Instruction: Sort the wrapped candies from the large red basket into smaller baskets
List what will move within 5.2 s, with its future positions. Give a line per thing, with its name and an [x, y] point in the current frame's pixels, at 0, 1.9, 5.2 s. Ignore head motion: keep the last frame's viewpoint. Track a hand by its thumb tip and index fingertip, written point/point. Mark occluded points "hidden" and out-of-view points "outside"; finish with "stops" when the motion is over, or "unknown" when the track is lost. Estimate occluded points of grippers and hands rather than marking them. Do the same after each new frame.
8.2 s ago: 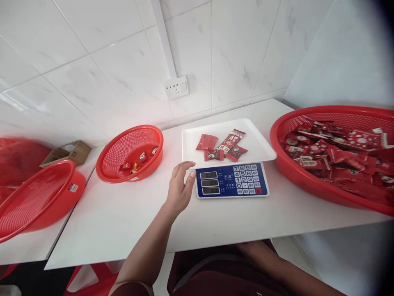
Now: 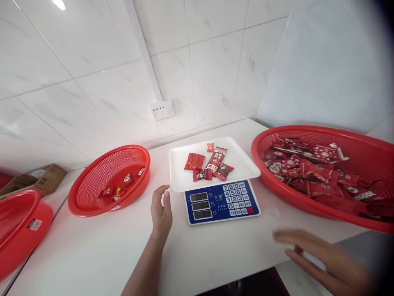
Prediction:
small red basket: [110, 180] [110, 180] [104, 200]
left hand: [166, 193]/[169, 187] [141, 199]/[139, 190] [154, 189]/[148, 182]

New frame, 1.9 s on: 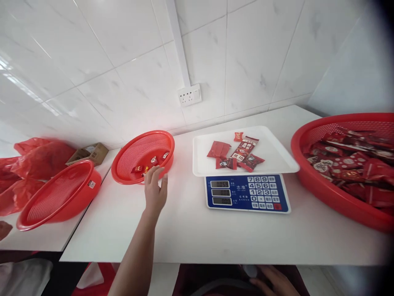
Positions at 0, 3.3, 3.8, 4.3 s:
small red basket: [143, 157] [137, 172] stops
left hand: [166, 176]/[165, 168] [177, 170]/[172, 163] [181, 168]/[175, 163] [225, 163]/[224, 147]

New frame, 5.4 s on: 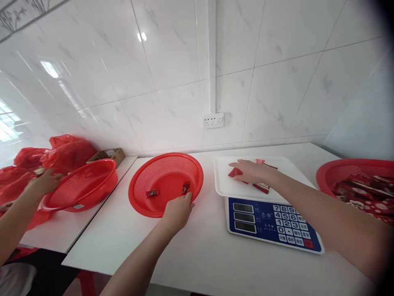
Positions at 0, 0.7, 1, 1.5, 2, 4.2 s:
small red basket: [166, 184] [167, 185] [170, 183] [173, 183] [174, 183] [171, 162]
plain red square candy packet: [236, 173] [164, 187] stops
long red and white candy packet: [263, 178] [263, 178] [264, 173] [177, 179] stops
tiny orange-red candy: [260, 162] [260, 162] [260, 162] [260, 162] [224, 163] [177, 168]
left hand: [192, 204]/[190, 203] [196, 201]/[194, 202] [200, 199]/[198, 201] [201, 202]/[199, 203] [201, 205]/[199, 204] [214, 159]/[215, 157]
right hand: [233, 175]/[227, 164] [241, 177]/[233, 165] [268, 184]/[259, 183] [228, 168]/[219, 158] [229, 161]/[225, 157] [322, 166]/[314, 154]

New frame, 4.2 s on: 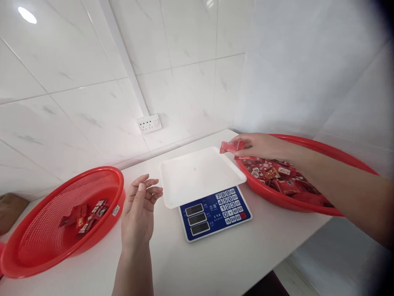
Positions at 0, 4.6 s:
red wrapped candy: [231, 146] [200, 176]
right hand: [234, 154]/[229, 144] [210, 155]/[203, 156]

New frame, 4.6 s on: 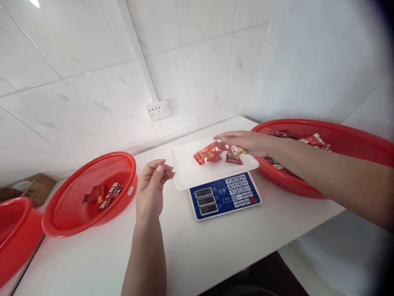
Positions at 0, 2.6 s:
long red packet with gold lettering: [208, 153] [192, 172]
left hand: [162, 166]/[164, 163] [173, 167]/[172, 165]
right hand: [222, 139]/[214, 142] [290, 140]/[284, 138]

